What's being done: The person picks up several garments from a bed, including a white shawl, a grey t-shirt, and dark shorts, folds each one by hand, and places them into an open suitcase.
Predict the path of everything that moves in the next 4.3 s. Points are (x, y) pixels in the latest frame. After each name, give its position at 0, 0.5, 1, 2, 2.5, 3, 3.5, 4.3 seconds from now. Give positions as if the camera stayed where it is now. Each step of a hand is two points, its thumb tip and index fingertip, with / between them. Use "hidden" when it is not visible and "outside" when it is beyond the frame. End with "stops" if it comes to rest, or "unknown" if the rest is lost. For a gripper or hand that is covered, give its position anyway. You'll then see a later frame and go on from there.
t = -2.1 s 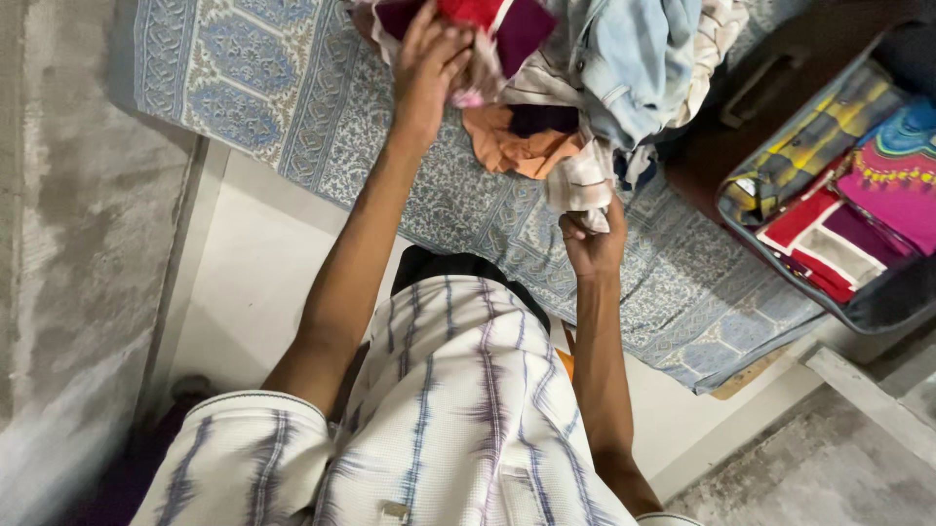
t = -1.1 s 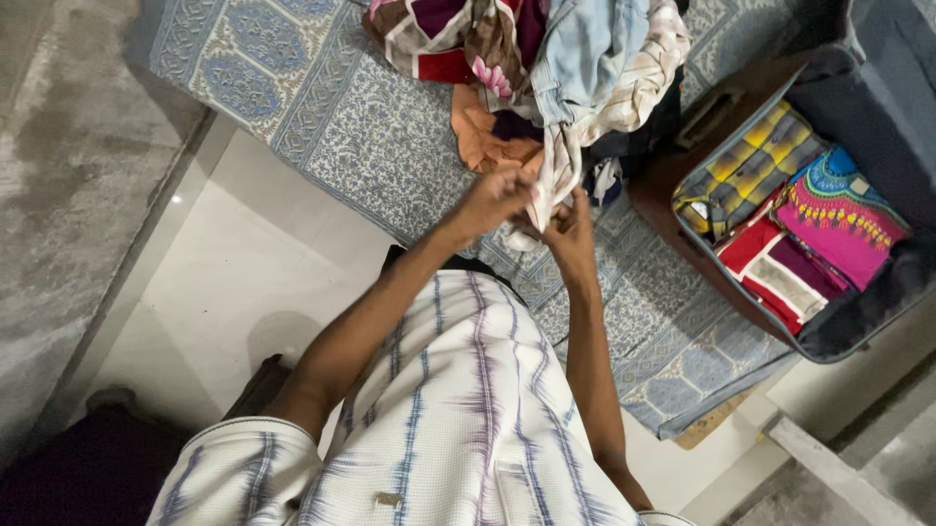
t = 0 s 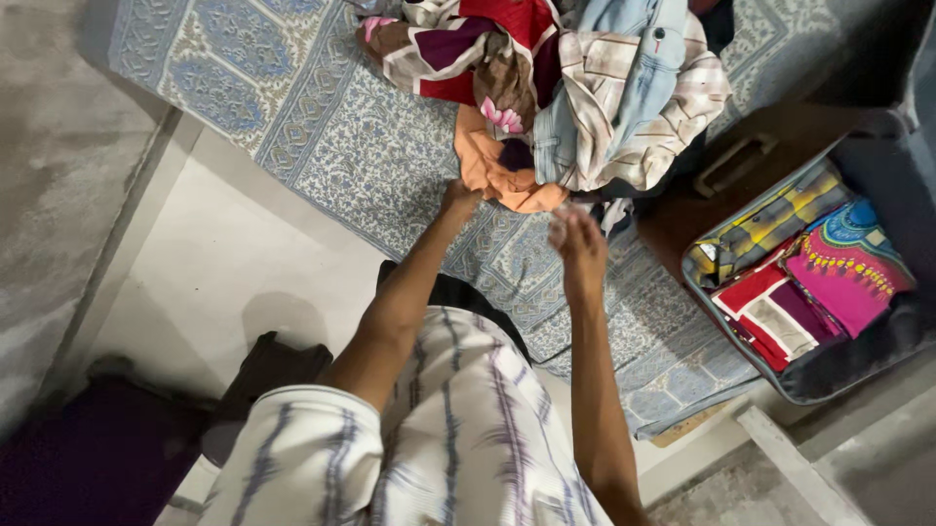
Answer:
peach orange garment: (494, 172) (491, 148) (519, 127) (614, 102) (551, 184) (480, 55) (484, 53) (511, 5)
left hand: (493, 181)/(483, 184) (488, 164)/(487, 164) (486, 188)/(485, 189) (577, 162)/(596, 107) (586, 230)/(591, 197) (504, 224)/(524, 168) (480, 166)/(491, 97) (439, 169)/(445, 158)
right hand: (575, 216)/(571, 205) (556, 237)/(554, 230) (524, 211)/(563, 188) (845, 251)/(831, 235) (662, 284)/(687, 252) (501, 207)/(510, 176) (602, 84)/(572, 60) (554, 227)/(540, 223)

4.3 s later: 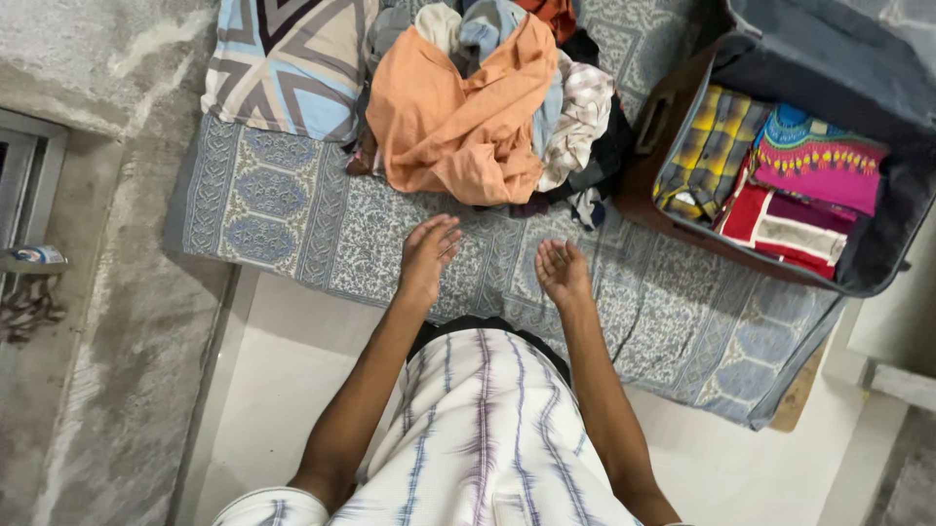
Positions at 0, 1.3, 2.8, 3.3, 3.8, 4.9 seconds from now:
red, purple and brown patchwork cloth: (787, 231) (787, 231) (787, 231) (787, 231) (816, 188) outside
left hand: (443, 223)/(447, 216) (687, 372)/(684, 361) (843, 262)/(826, 256) (812, 193)/(791, 189) (759, 175)/(744, 172) outside
right hand: (568, 238)/(555, 241) (707, 344)/(698, 337) (814, 270)/(804, 265) (843, 259)/(826, 255) (852, 252)/(839, 250) outside

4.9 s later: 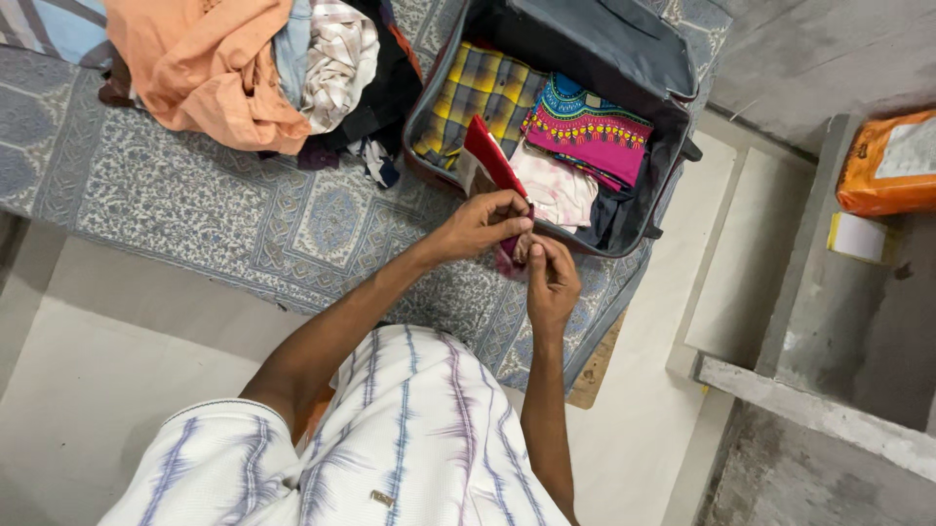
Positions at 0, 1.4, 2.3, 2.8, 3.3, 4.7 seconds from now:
red, purple and brown patchwork cloth: (497, 183) (430, 253) (404, 221) (412, 253) (408, 218) (279, 42)
left hand: (526, 224)/(527, 220) (331, 193)/(324, 181) (376, 228)/(377, 220) (356, 184)/(358, 176) (288, 166)/(290, 147) (168, 132)/(182, 119)
right hand: (532, 246)/(531, 233) (447, 248)/(442, 247) (418, 237)/(416, 221) (396, 251)/(404, 224) (437, 232)/(441, 213) (269, 213)/(279, 193)

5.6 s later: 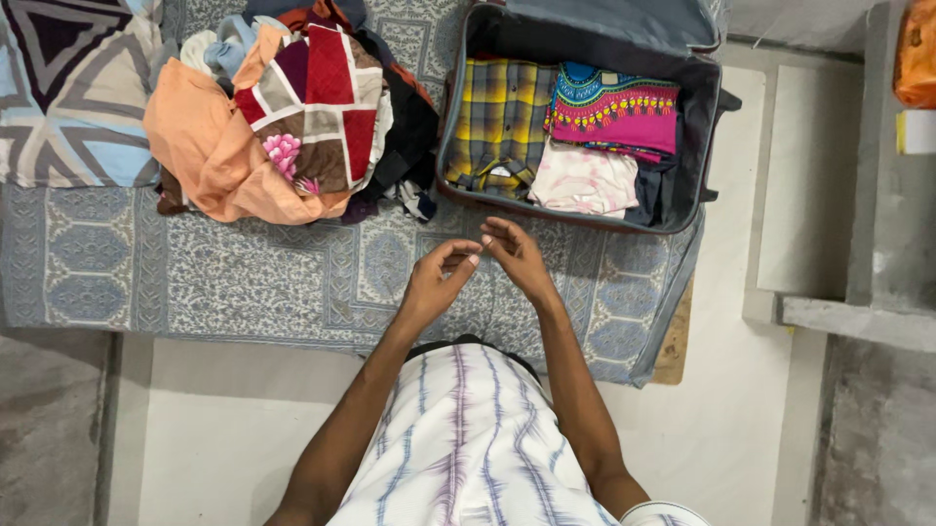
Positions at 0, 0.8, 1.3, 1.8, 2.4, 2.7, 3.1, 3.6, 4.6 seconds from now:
magenta garment with colorful print: (614, 110) (618, 94) (610, 103) (544, 231) (455, 342) (442, 334) (422, 327) (441, 321) (490, 324)
left hand: (475, 259)/(477, 247) (475, 221)/(476, 213) (464, 222)/(464, 216) (491, 273)/(488, 250) (458, 327)/(456, 323) (428, 309)/(432, 312) (407, 304)/(414, 305) (398, 299)/(405, 307) (362, 295)/(373, 293)
right hand: (486, 240)/(488, 220) (586, 123)/(580, 131) (610, 129)/(609, 133) (551, 235)/(549, 239) (487, 297)/(479, 302) (490, 303)/(483, 305) (490, 309)/(482, 312) (534, 316)/(524, 320) (637, 294)/(627, 283)

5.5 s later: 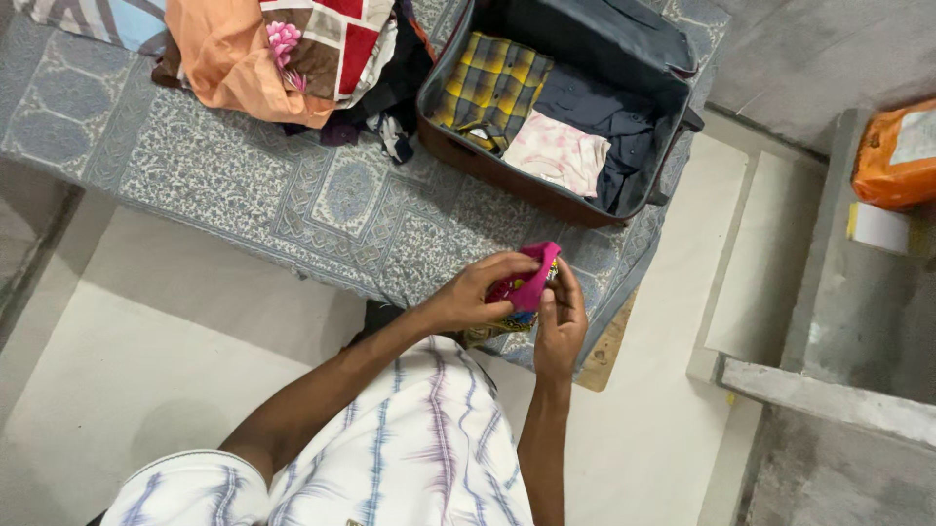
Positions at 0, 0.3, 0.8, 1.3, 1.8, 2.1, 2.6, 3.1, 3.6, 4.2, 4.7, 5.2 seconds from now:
magenta garment with colorful print: (521, 289) (509, 283) (462, 255) (420, 191) (328, 9) outside outside stops
white and pink garment: (557, 152) (557, 152) (557, 152) (557, 152) (557, 152) (557, 152) (557, 152) (557, 152) (541, 141) (539, 124) (507, 117) (454, 139)
left hand: (515, 306)/(535, 266) (499, 283)/(519, 249) (454, 253)/(461, 215) (353, 152)/(359, 126) (251, 84)/(261, 71) (240, 93)/(250, 82) (334, 116)/(343, 105) (432, 130)/(440, 123) (432, 118)/(438, 114) (415, 120)/(422, 117) (422, 163)/(428, 144) (428, 172)/(437, 149)
right hand: (545, 289)/(557, 260) (531, 296)/(554, 264) (458, 269)/(462, 256) (422, 203)/(423, 196) outside (356, 59)/(357, 67) (470, 189)/(470, 190) (553, 136)/(561, 140) (551, 152)/(586, 159) (548, 124)/(565, 123) (515, 124)/(528, 120) (456, 164)/(471, 153)

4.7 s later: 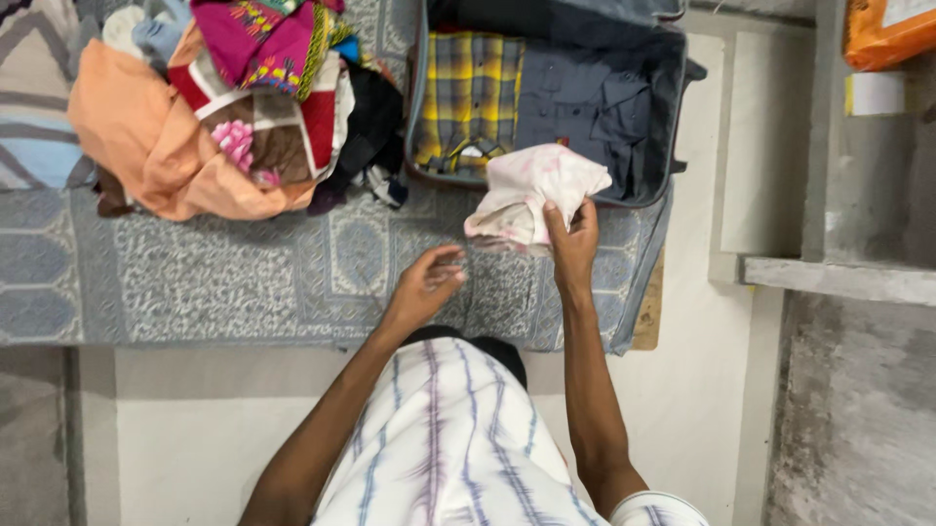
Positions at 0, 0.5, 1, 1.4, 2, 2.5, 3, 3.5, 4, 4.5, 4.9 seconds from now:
white and pink garment: (535, 196) (496, 255) (455, 297) (457, 266) (448, 270) (448, 259) (440, 234) (512, 255) (495, 221) (493, 229) (470, 223)
left hand: (461, 278)/(457, 249) (481, 304)/(481, 274) (406, 271)/(418, 258) (432, 275)/(447, 260) (458, 269)/(460, 229) (469, 263)/(465, 197) (387, 267)/(368, 194) (470, 309)/(437, 216) (450, 274)/(445, 240) (379, 227)/(385, 221) (333, 214)/(337, 200)
right hand: (548, 204)/(558, 190) (509, 287)/(514, 258) (504, 282)/(506, 258) (487, 284)/(501, 250) (462, 264)/(465, 241) (455, 282)/(457, 260) (507, 239)/(518, 210) (562, 229)/(535, 202) (566, 204)/(558, 180) (609, 213)/(583, 203) (630, 204)/(600, 196)

